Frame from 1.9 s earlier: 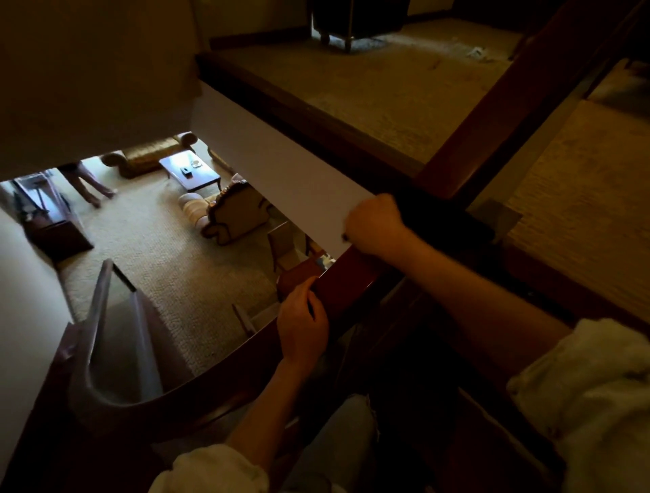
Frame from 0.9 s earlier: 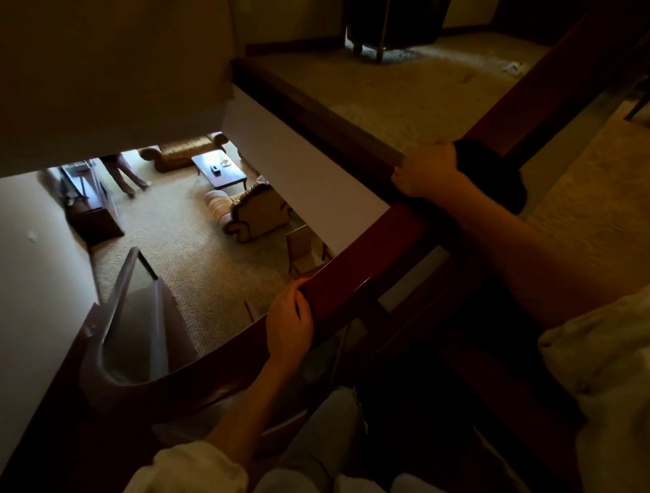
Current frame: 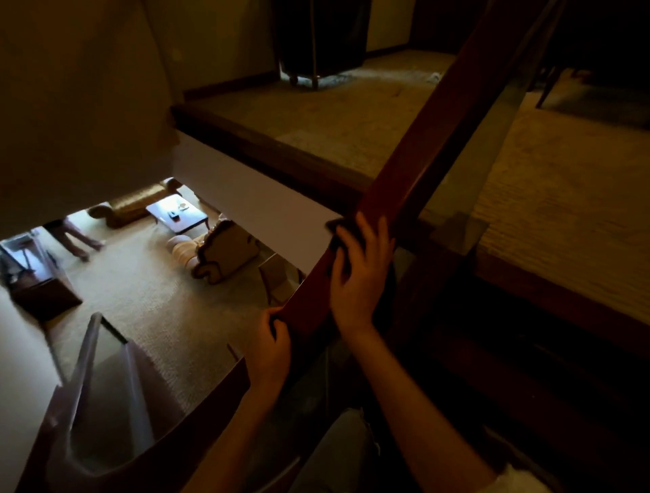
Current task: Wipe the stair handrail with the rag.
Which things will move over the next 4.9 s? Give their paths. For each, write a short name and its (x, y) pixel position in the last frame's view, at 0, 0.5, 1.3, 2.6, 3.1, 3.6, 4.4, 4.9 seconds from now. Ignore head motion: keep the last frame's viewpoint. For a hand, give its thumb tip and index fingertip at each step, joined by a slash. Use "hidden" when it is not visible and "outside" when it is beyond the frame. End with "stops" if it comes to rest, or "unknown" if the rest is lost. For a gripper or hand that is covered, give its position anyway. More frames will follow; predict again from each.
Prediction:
dark cleaning rag: (361, 254) (411, 186) (444, 146) (506, 59) (493, 83) (497, 71) outside outside
left hand: (278, 316)/(283, 307) (351, 209)/(362, 234) (345, 217)/(355, 241) (348, 224)/(359, 242) (363, 189)/(373, 208) (405, 124)/(416, 146) (397, 127)/(419, 140) (400, 132)/(422, 141)
right hand: (343, 246)/(342, 226) (413, 172)/(426, 135) (368, 161)/(392, 168) (440, 58)/(457, 77) (417, 105)/(430, 109) (417, 77)/(433, 98) outside outside

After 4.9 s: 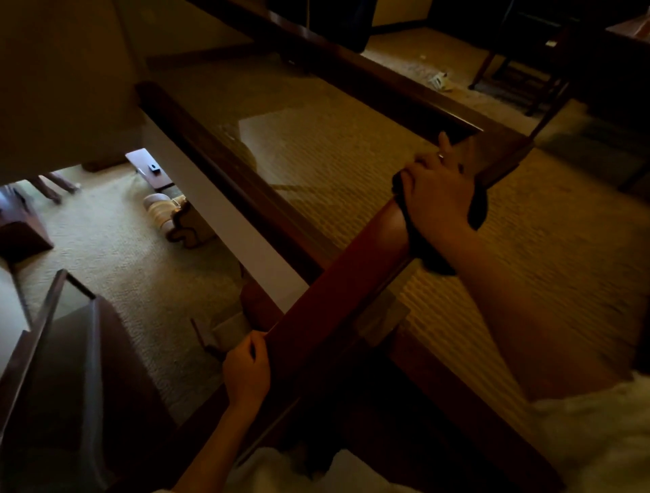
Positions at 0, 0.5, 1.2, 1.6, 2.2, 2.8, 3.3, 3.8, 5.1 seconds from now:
dark cleaning rag: (439, 219) (371, 270) (414, 248) (348, 283) (421, 192) (476, 183) (503, 166) (503, 146) (504, 147)
left hand: (257, 333)/(267, 359) (258, 333)/(265, 358) (259, 333)/(270, 356) (320, 266)/(333, 270) (409, 190)/(410, 175) (406, 190)/(407, 176) (391, 189)/(406, 186) (399, 185)/(417, 188) (442, 149)/(451, 150)
right hand: (408, 176)/(413, 180) (307, 284)/(325, 286) (369, 218)/(375, 213) (347, 270)/(361, 242) (435, 180)/(425, 166) (408, 158)/(410, 176) (435, 135)/(454, 156) (508, 123)/(499, 114) (470, 144)/(457, 122)

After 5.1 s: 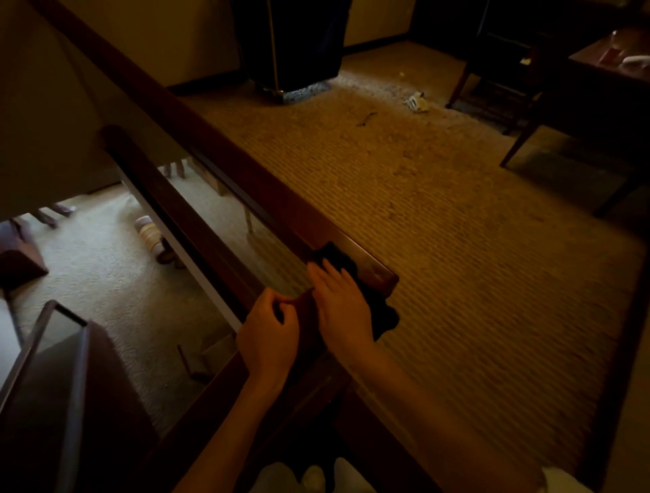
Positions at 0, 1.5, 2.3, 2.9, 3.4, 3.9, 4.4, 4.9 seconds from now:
dark cleaning rag: (357, 290) (345, 257) (307, 218) (304, 229) (320, 254) (321, 265) (325, 260) (319, 231)
left hand: (284, 301)/(292, 303) (282, 302)/(291, 307) (329, 273)/(331, 294) (303, 283)/(297, 281) (306, 289)/(272, 272) (301, 292)/(267, 275) (319, 289)/(294, 306) (326, 256)/(309, 283)
right hand: (320, 288)/(311, 261) (354, 254)/(361, 248) (311, 219)/(313, 222) (313, 238)/(304, 211) (333, 276)/(318, 270) (315, 275)/(306, 274) (325, 258)/(304, 256) (341, 233)/(319, 240)

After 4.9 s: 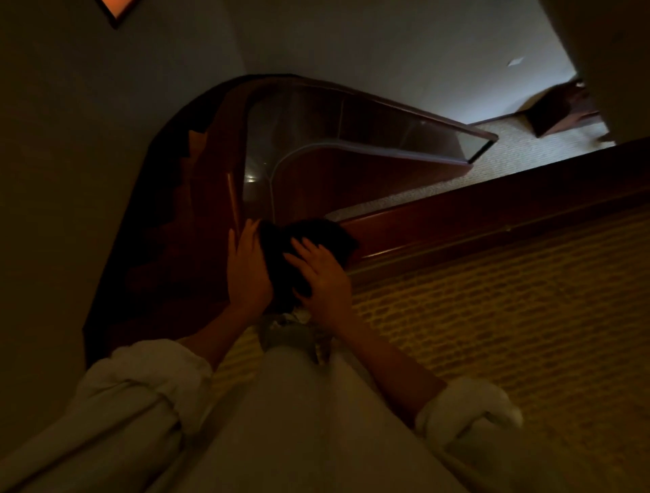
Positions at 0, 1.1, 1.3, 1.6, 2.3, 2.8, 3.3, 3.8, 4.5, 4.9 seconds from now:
dark cleaning rag: (301, 256) (388, 232) (471, 206) (366, 229) (461, 188) (444, 216) (461, 212) (495, 200) (433, 203) (482, 193)
left hand: (270, 249)/(265, 232) (332, 236)/(342, 212) (329, 235)/(343, 208) (329, 232)/(339, 201) (320, 234)/(337, 198) (330, 238)/(348, 214) (360, 235)/(388, 213) (355, 239)/(391, 213) (361, 237)/(388, 217) (360, 243)/(390, 215)
right hand: (290, 279)/(288, 250) (368, 226)/(416, 223) (447, 199)/(493, 194) (357, 234)/(366, 208) (447, 171)/(460, 191) (432, 213)/(464, 204) (462, 209)/(496, 222) (506, 200)/(531, 210) (416, 213)/(429, 189) (448, 168)/(465, 187)

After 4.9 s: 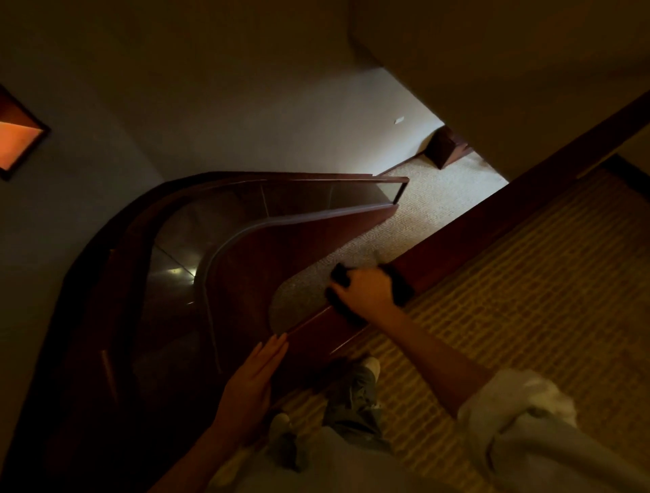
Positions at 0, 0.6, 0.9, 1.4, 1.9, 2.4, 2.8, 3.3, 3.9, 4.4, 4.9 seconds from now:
dark cleaning rag: (366, 292) (389, 270) (466, 233) (462, 236) (479, 225) (445, 238) (465, 220) (481, 223) (501, 207) (505, 207) (531, 185)
left hand: (266, 378)/(287, 341) (392, 284)/(401, 249) (422, 264)/(423, 237) (426, 259)/(428, 239) (418, 262)/(438, 220) (420, 258)/(432, 222) (418, 255)/(424, 222) (454, 240)/(454, 219) (471, 237)/(476, 219) (470, 237)/(476, 217) (508, 219)/(506, 204)
right hand: (329, 278)/(350, 289) (388, 279)/(393, 272) (452, 236)/(472, 230) (451, 239)/(485, 242) (459, 230)/(476, 216) (426, 256)/(418, 237) (431, 210)/(454, 223) (462, 225)/(481, 206) (505, 203)/(528, 203) (506, 199)/(526, 195) (528, 193)/(531, 173)

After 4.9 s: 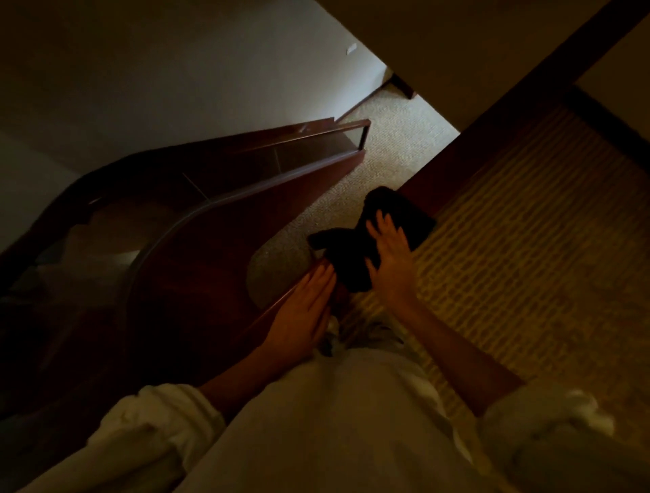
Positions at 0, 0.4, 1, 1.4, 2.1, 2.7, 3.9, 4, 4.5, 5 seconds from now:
dark cleaning rag: (371, 239) (351, 254) (339, 248) (324, 262) (413, 201) (406, 211) (414, 183) (434, 153) (441, 150) (452, 172)
left hand: (326, 307)/(331, 277) (326, 298)/(321, 258) (318, 293)/(312, 257) (313, 297)/(312, 257) (318, 302)/(325, 266) (369, 269)/(380, 231) (357, 265)/(372, 232) stops
right hand: (367, 251)/(372, 221) (343, 281)/(333, 248) (330, 237)/(343, 236) (314, 260)/(324, 260) (414, 191)/(467, 194) (403, 213)/(446, 215) (407, 167)/(419, 174) (411, 142)/(436, 154) (425, 144)/(443, 152) (434, 175)/(466, 168)

